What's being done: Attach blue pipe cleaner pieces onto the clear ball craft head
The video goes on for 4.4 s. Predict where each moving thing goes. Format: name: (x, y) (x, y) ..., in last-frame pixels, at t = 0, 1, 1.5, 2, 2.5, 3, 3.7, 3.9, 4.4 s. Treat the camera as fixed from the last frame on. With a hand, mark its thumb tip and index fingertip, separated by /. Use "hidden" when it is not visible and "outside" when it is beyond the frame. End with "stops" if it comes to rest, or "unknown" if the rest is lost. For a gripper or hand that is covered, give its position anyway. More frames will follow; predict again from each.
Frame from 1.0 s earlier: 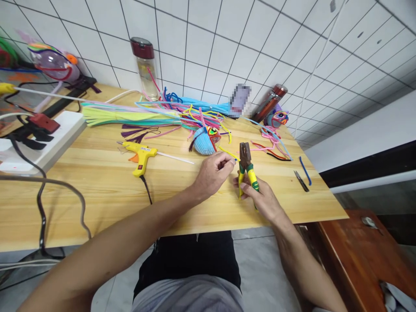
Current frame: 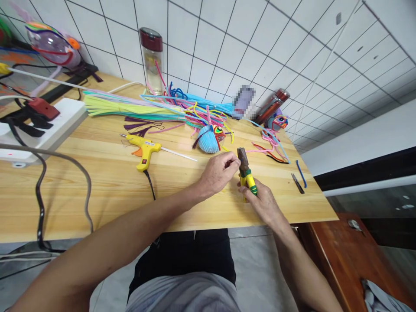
yellow and green pliers: (245, 170) (244, 172) (247, 171) (248, 172) (249, 173) (289, 166) (324, 179) (336, 188) (315, 185)
short blue pipe cleaner: hidden hidden hidden hidden hidden (241, 165) (239, 168) (239, 168) (226, 181)
left hand: (239, 162)/(233, 170) (238, 165)/(236, 172) (242, 167)/(238, 174) (243, 166)/(236, 174) (245, 168)/(236, 175) (241, 167)/(235, 174) (240, 171)/(237, 175) (240, 170)/(236, 175) (243, 166)/(236, 170)
right hand: (241, 187)/(238, 187) (242, 189)/(238, 184) (246, 190)/(243, 185) (248, 189)/(247, 186) (251, 193)/(249, 190) (277, 185)/(273, 179) (317, 188)/(310, 181) (331, 189)/(322, 185) (308, 189)/(315, 190)

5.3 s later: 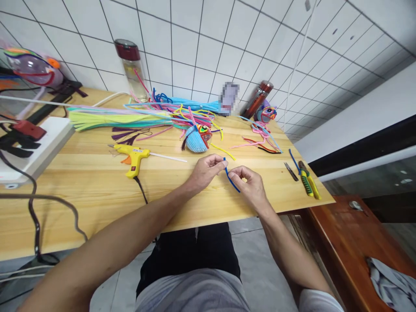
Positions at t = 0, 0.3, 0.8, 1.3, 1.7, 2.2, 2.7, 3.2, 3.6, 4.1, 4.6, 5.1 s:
short blue pipe cleaner: (228, 176) (227, 171) (229, 172) (230, 172) (231, 175) (231, 175) (232, 172) (229, 174) (234, 171) (238, 173) (236, 171) (234, 168)
left hand: (231, 163)/(224, 166) (232, 165)/(224, 165) (232, 166)/(225, 168) (230, 164)/(226, 169) (228, 169)/(225, 174) (232, 169)/(226, 174) (229, 162)/(225, 169) (231, 166)/(224, 171) (229, 162)/(223, 166) (235, 175)/(228, 178) (234, 177)/(226, 179) (231, 174)/(224, 177)
right hand: (229, 173)/(228, 177) (226, 176)/(228, 181) (228, 178)/(231, 184) (229, 179)/(232, 183) (233, 181)/(237, 186) (232, 182)/(238, 187) (235, 180)/(239, 185) (233, 181)/(236, 187) (244, 174)/(244, 177) (246, 168)/(246, 172) (241, 161)/(241, 166) (239, 162)/(238, 168)

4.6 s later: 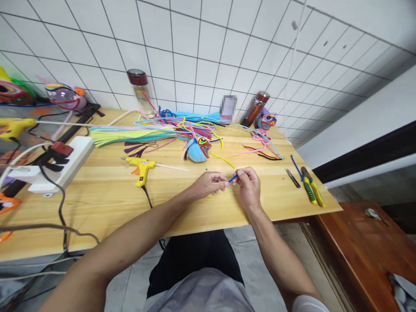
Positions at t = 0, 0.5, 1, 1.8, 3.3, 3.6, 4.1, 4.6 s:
short blue pipe cleaner: (233, 179) (232, 176) (230, 173) (234, 175) (225, 173) (225, 174) (224, 174) (225, 170)
left hand: (231, 185)/(225, 186) (228, 181)/(223, 185) (224, 171)/(219, 177) (222, 169)/(218, 179) (222, 171)/(217, 179) (222, 172)/(217, 177) (227, 175)/(225, 177) (221, 169)/(219, 178)

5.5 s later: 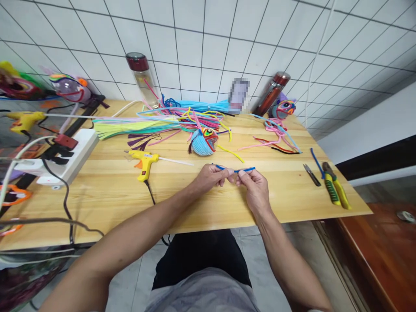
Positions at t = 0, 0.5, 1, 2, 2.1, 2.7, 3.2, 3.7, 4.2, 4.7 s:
short blue pipe cleaner: (234, 171) (238, 171) (244, 171) (253, 157) stops
clear ball craft head with pink ears: (204, 142) (204, 142) (204, 142) (204, 142) (204, 142) (205, 141) (206, 142) (212, 141) (209, 138) (217, 134)
left hand: (235, 171)/(232, 181) (234, 171)/(231, 180) (235, 172)/(232, 175) (216, 154)/(210, 152) (213, 150)/(199, 134) (210, 150)/(198, 132) (212, 150)/(198, 132) (218, 150)/(200, 131) (216, 141)/(202, 131) (225, 143)/(210, 129)
right hand: (239, 171)/(240, 177) (242, 169)/(245, 180) (246, 167)/(248, 178) (235, 148)/(234, 149) (227, 146)/(223, 144) (221, 146)/(217, 143) (220, 146)/(219, 145) (218, 147)/(217, 144) (227, 142)/(225, 137) (232, 137)/(229, 136)

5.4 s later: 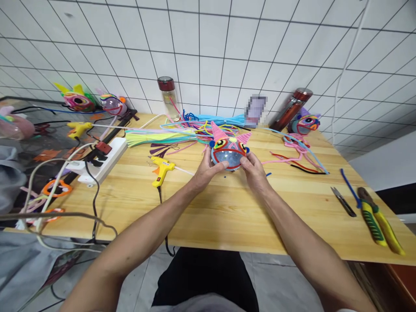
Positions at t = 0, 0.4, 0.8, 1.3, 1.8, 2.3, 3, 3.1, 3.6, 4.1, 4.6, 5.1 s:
clear ball craft head with pink ears: (229, 153) (229, 153) (228, 154) (228, 154) (229, 153) (234, 153) (234, 155) (233, 154) (236, 153) (236, 153) (232, 155) (237, 152)
left hand: (230, 162)/(223, 144) (229, 163)/(223, 145) (228, 163)/(221, 143) (219, 152)/(221, 141) (219, 150)/(221, 143) (222, 155)/(217, 146) (217, 154)/(216, 157) (217, 154)/(216, 159) (216, 152)/(213, 157) (222, 159)/(218, 160) (218, 160)/(214, 162) (206, 153)/(205, 155)
right hand: (240, 157)/(237, 153) (241, 157)/(238, 154) (240, 158)/(236, 154) (241, 157)/(237, 155) (239, 158)/(236, 154) (243, 157)/(236, 152) (236, 163)/(241, 150) (235, 163)/(241, 150) (240, 160)/(243, 148) (238, 161)/(242, 149) (234, 165)/(241, 150) (242, 159)/(243, 149)

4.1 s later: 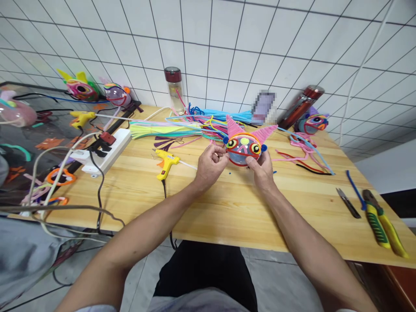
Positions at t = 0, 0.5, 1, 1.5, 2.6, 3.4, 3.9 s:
left hand: (229, 155)/(224, 155) (224, 155)/(221, 158) (213, 148)/(211, 150) (212, 145)/(209, 142) (210, 141)/(211, 144) (223, 151)/(224, 149) (211, 150)/(216, 150)
right hand: (245, 157)/(250, 145) (241, 161)/(248, 146) (250, 155)/(250, 145) (252, 156)/(252, 146) (247, 158)/(248, 146) (253, 156)/(247, 147) (254, 153)/(251, 146)

